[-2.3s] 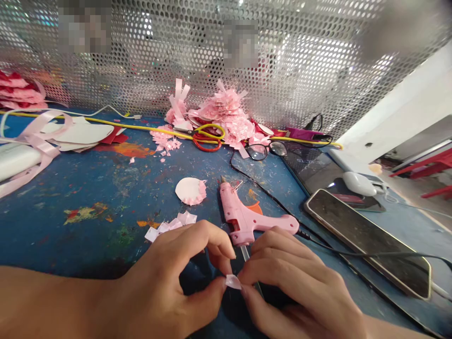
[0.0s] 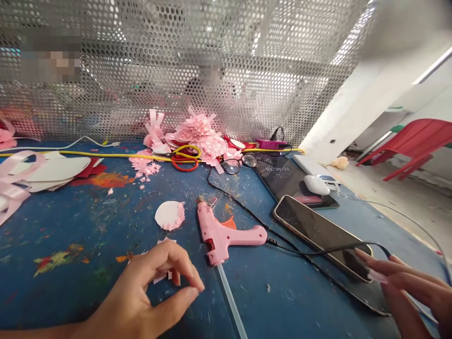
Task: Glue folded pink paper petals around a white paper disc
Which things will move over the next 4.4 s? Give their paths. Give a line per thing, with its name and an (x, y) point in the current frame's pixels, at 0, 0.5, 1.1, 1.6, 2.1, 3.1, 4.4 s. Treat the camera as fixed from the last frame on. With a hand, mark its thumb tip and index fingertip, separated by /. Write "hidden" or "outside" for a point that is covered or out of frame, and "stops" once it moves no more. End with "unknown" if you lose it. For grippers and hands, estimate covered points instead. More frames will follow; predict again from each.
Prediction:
pink paper petal: hidden hidden (305, 297) (207, 236) (199, 259) (195, 269) (193, 274)
left hand: (189, 285)/(186, 288) (200, 326)/(183, 308) (206, 307)/(225, 307) (203, 297)/(211, 301) (191, 264)/(190, 258) (192, 265)/(193, 272) (185, 269)/(189, 277)

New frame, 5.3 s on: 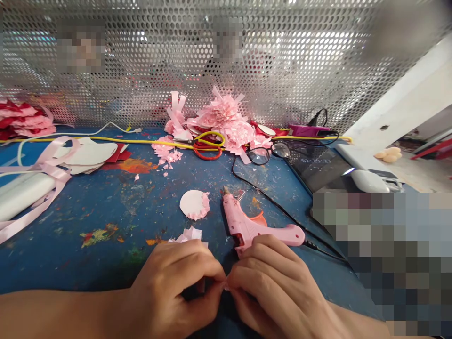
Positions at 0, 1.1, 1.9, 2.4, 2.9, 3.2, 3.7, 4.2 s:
pink paper petal: (226, 283) (227, 282) (225, 277) (226, 285) (228, 298) (229, 290) (230, 278) (231, 266)
left hand: (215, 271)/(221, 287) (219, 272)/(223, 286) (217, 270)/(220, 283) (212, 276)/(221, 290) (217, 280)/(221, 298) (219, 310)/(221, 338) (226, 308)/(218, 327) (220, 268)/(235, 240)
right hand: (232, 280)/(227, 290) (233, 279)/(230, 286) (244, 284)/(225, 281) (240, 280)/(234, 295) (242, 288)/(235, 303) (234, 317)/(240, 338) outside/(224, 329) (244, 265)/(239, 274)

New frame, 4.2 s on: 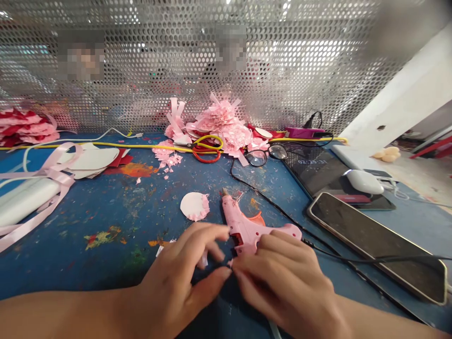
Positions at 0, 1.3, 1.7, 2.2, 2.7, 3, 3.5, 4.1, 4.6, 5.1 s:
left hand: (219, 266)/(233, 238) (150, 152)/(155, 148) (151, 143)/(155, 129) (247, 306)/(199, 288) (225, 255)/(205, 292) (199, 203)/(200, 239) (179, 258)/(175, 261) (196, 258)/(195, 254) (204, 269)/(207, 267) (207, 238)/(204, 246)
right hand: (242, 262)/(238, 270) (237, 258)/(247, 280) (233, 272)/(240, 287) unknown

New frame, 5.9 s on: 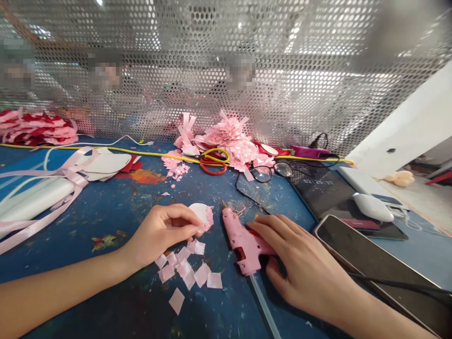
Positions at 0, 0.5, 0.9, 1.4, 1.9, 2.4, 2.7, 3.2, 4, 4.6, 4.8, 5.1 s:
pink paper petal: (198, 233) (197, 224) (198, 229) (198, 229) (226, 292) (225, 291) (225, 293) (225, 291) (229, 296) (226, 306) (225, 310) hidden
pink hot glue gun: (248, 245) (265, 276) (259, 278) (254, 259) (241, 255) stops
left hand: (201, 227)/(202, 229) (195, 222)/(186, 202) (197, 226)/(188, 205) (196, 227)/(185, 205) (227, 298)/(210, 248) (227, 299)/(211, 248) (227, 296)/(212, 250) (227, 294)/(212, 251) (222, 296)/(232, 306) (220, 302)/(213, 296) (215, 310)/(213, 321) outside
right hand: (274, 253)/(249, 228) (270, 259)/(251, 262) (266, 260)/(251, 268) (264, 251)/(249, 240) (239, 292)/(224, 289) (234, 294)/(229, 290) (234, 294)/(227, 293) (239, 289)/(230, 294) (242, 290)/(234, 301) (237, 296)/(229, 312) (236, 306)/(231, 327) (237, 316)/outside

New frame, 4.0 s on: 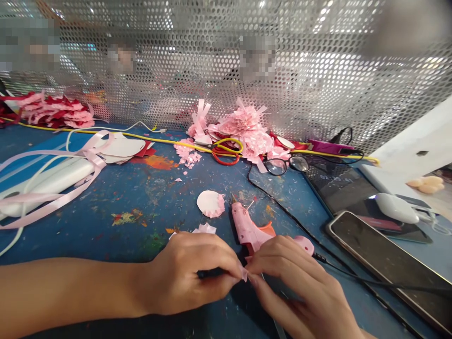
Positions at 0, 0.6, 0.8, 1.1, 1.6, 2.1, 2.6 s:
pink paper petal: (244, 274) (240, 282) (238, 287) hidden hidden hidden hidden
left hand: (237, 274)/(247, 283) (233, 279)/(229, 272) (227, 286)/(228, 293) (230, 321)/outside (242, 299)/(284, 274) (194, 152)/(200, 161) (185, 160)/(189, 158)
right hand: (257, 270)/(248, 279) (251, 275)/(244, 287) (249, 284)/(244, 301) (250, 292)/(242, 315) (255, 270)/(265, 290) (255, 273)/(264, 298) (253, 276)/(260, 300)

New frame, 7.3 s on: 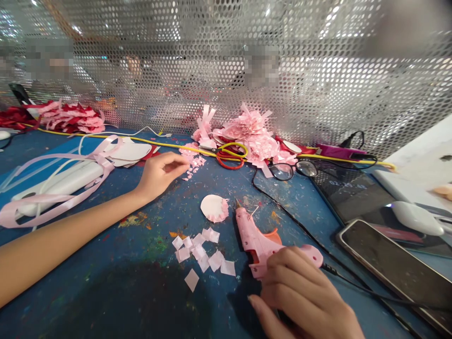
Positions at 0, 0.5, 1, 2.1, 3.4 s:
left hand: (189, 169)/(190, 161) (228, 247)/(236, 248) (222, 226)/(224, 227) (209, 200)/(215, 198) (214, 209)/(205, 211)
right hand: (258, 288)/(261, 308) (266, 250)/(267, 255) (266, 251)/(265, 256) (263, 248)/(259, 247) (263, 249)/(258, 248)

